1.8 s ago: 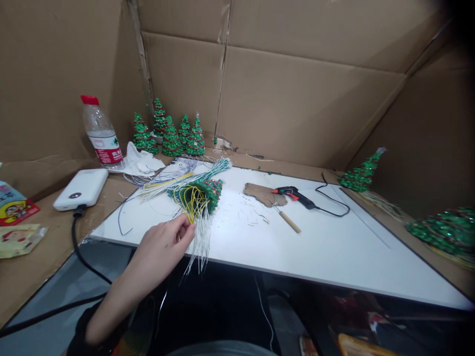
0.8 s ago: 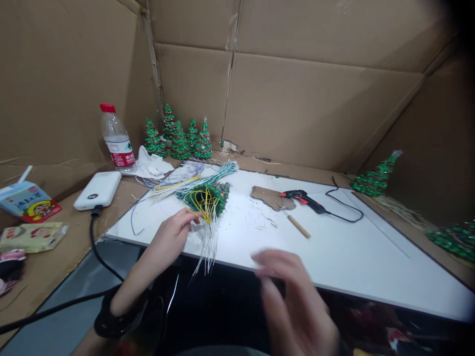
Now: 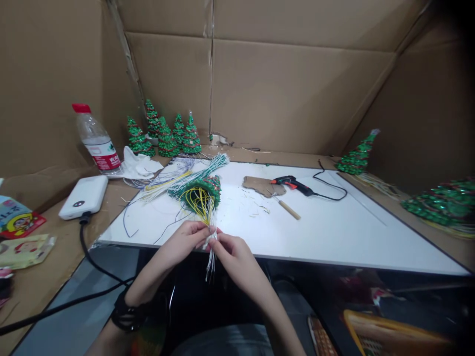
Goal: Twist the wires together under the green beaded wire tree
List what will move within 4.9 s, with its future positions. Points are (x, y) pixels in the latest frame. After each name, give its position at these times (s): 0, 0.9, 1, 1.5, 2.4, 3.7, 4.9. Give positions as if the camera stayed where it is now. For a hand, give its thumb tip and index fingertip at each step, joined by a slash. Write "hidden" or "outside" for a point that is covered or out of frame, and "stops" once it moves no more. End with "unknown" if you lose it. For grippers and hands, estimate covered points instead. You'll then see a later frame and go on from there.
left hand: (218, 227)/(219, 239) (224, 226)/(222, 235) (226, 230)/(225, 235) (230, 235)/(221, 243) (230, 239)/(219, 245) (226, 232)/(217, 252) (229, 233)/(218, 248)
right hand: (208, 238)/(206, 256) (221, 263)/(226, 288) (221, 264)/(224, 291) (234, 256)/(228, 275) (220, 222)/(225, 229) (229, 197)/(231, 201) (216, 200)/(219, 204)

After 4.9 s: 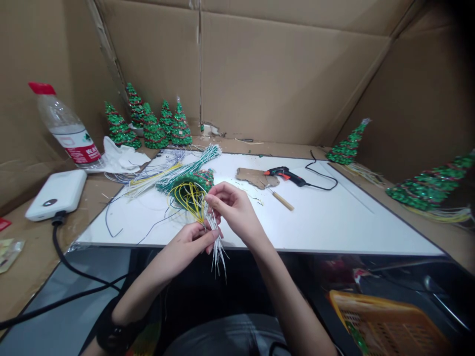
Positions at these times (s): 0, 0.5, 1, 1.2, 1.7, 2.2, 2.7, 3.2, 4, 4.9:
right hand: (206, 195)/(210, 199) (214, 207)/(218, 212) (217, 229)/(217, 233) (215, 227)/(216, 232) (214, 226)/(217, 233) (216, 219)/(219, 227) (211, 220)/(214, 228) (215, 221)/(221, 230) (214, 230)/(223, 234) (207, 216)/(213, 223)

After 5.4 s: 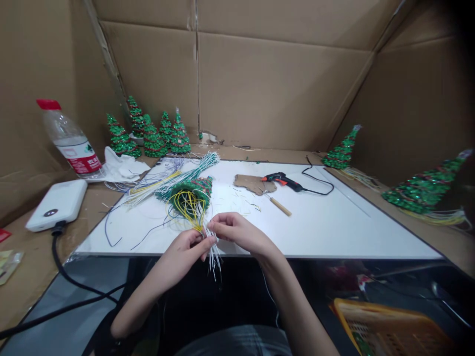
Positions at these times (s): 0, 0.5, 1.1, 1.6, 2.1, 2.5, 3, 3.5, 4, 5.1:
right hand: (207, 225)/(211, 233) (209, 225)/(213, 234) (209, 225)/(213, 234) (209, 229)/(218, 237) (208, 231)/(223, 240) (207, 231)/(223, 239) (207, 232)/(221, 238) stops

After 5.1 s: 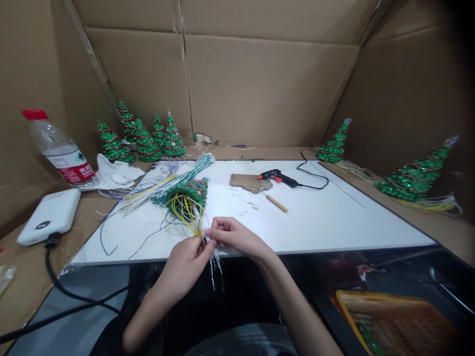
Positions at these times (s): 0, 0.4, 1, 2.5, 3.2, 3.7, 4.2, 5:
left hand: (214, 240)/(206, 257) (214, 239)/(206, 258) (213, 239)/(207, 257) (214, 237)/(208, 257) (209, 232)/(200, 251) (209, 231)/(199, 249) (210, 230)/(200, 249) (202, 224)/(196, 237)

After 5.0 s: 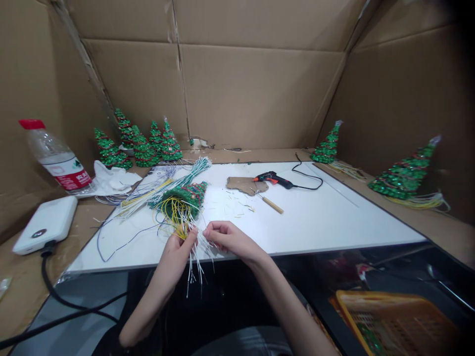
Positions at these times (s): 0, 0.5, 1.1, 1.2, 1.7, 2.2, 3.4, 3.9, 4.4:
left hand: (199, 228)/(193, 241) (199, 227)/(194, 240) (200, 227)/(195, 237) (199, 227)/(195, 237) (201, 229)/(198, 243) (200, 229)/(196, 246) (200, 229)/(197, 246) stops

